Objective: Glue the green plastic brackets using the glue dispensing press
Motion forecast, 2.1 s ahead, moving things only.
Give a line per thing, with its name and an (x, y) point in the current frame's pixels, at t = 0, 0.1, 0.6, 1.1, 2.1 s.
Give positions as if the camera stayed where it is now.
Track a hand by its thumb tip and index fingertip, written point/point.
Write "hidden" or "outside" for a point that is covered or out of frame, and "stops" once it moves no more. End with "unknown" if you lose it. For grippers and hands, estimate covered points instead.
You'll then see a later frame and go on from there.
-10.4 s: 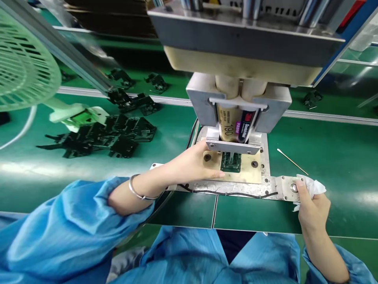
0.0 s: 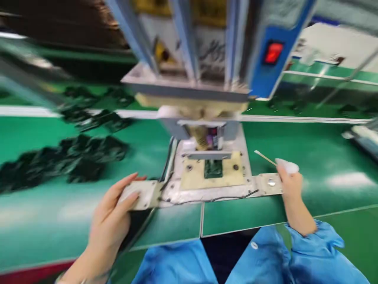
green plastic bracket: (213, 168) (213, 168) (213, 168) (213, 168) (206, 229)
white wiping cloth: (288, 166) (288, 172) (287, 178) (287, 178) (299, 200)
right hand: (276, 164)/(275, 170) (277, 172)/(277, 175) (274, 177)/(277, 179) (274, 178)/(277, 180) (278, 203)/(284, 204)

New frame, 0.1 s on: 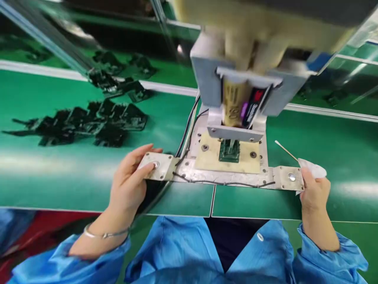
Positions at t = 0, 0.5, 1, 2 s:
green plastic bracket: (229, 151) (229, 151) (229, 151) (220, 209)
white wiping cloth: (313, 170) (312, 175) (311, 176) (326, 203)
left hand: (156, 163)/(151, 149) (160, 161)/(155, 149) (208, 164)/(198, 130) (218, 230)/(227, 187)
right hand: (301, 166)/(298, 170) (296, 172)/(297, 174) (295, 173)/(297, 175) (299, 200)/(304, 202)

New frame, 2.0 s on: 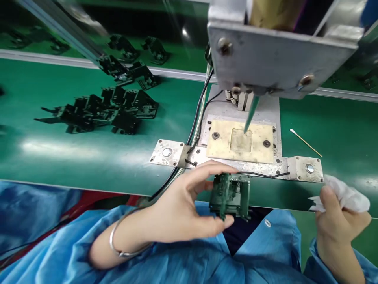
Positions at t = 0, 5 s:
green plastic bracket: (144, 77) (213, 171)
white wiping cloth: (346, 196) (330, 167)
left hand: (230, 217)/(239, 175) (200, 192)/(217, 159)
right hand: (313, 191)/(319, 193) (317, 163)/(315, 167)

